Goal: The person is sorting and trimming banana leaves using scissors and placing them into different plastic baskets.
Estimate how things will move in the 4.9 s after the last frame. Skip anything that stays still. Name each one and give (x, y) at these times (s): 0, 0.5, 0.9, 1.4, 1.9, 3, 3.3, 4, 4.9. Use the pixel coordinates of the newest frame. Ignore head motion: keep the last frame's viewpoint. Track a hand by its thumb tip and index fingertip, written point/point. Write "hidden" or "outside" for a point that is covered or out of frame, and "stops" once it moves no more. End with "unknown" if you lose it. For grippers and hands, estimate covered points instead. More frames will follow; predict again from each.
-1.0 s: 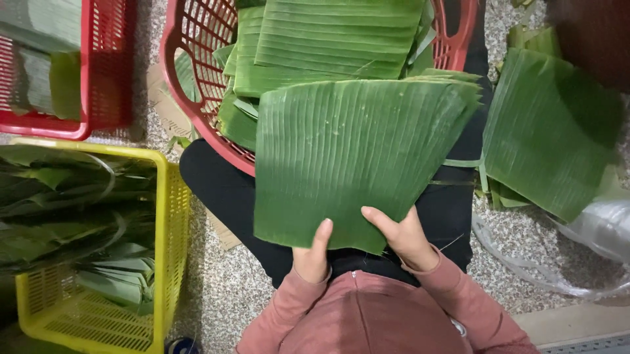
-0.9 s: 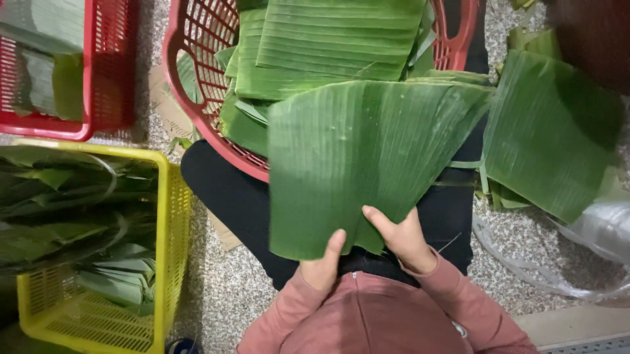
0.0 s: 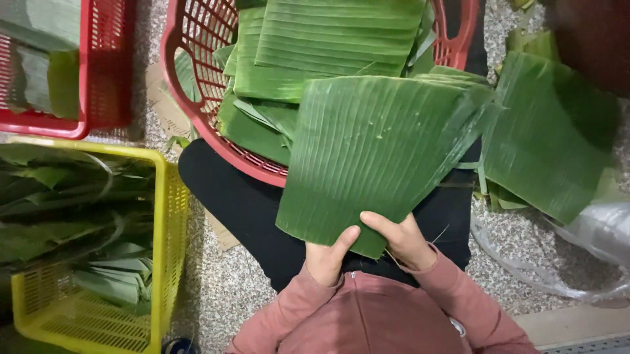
stack of banana leaf pieces: (372, 157) (375, 161) (368, 161) (367, 161) (472, 140) (381, 170) (383, 169) (404, 168) (405, 178)
left hand: (359, 235)/(342, 205) (320, 223)/(306, 203) (319, 220)/(306, 201) (321, 222)/(310, 203) (253, 260)/(250, 243) (353, 230)/(345, 209) (356, 229)/(347, 210) (343, 241)/(342, 246) (268, 252)/(246, 226)
right hand: (366, 222)/(372, 192) (367, 217)/(377, 190) (371, 214)/(377, 188) (368, 218)/(375, 193) (420, 189)/(421, 170) (380, 213)/(380, 191) (380, 213)/(382, 190) (376, 213)/(378, 194) (358, 245)/(350, 237)

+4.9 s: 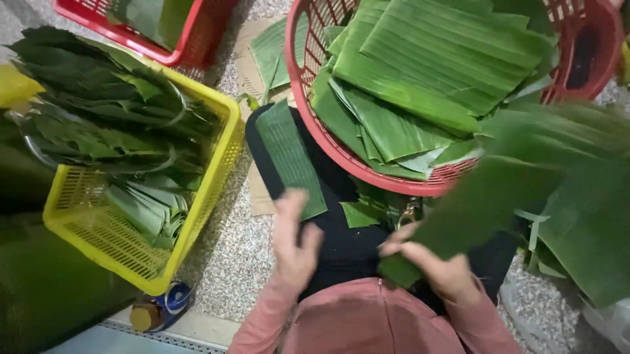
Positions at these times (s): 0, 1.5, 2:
stack of banana leaf pieces: (477, 205) (322, 260) (328, 265)
gold-handled scissors: (409, 212) (435, 279) (416, 273)
left hand: (314, 229)/(302, 197) (332, 253)/(353, 254) (341, 260)/(356, 264)
right hand: (404, 253)/(398, 243) (444, 313)/(420, 260) (419, 304)/(402, 254)

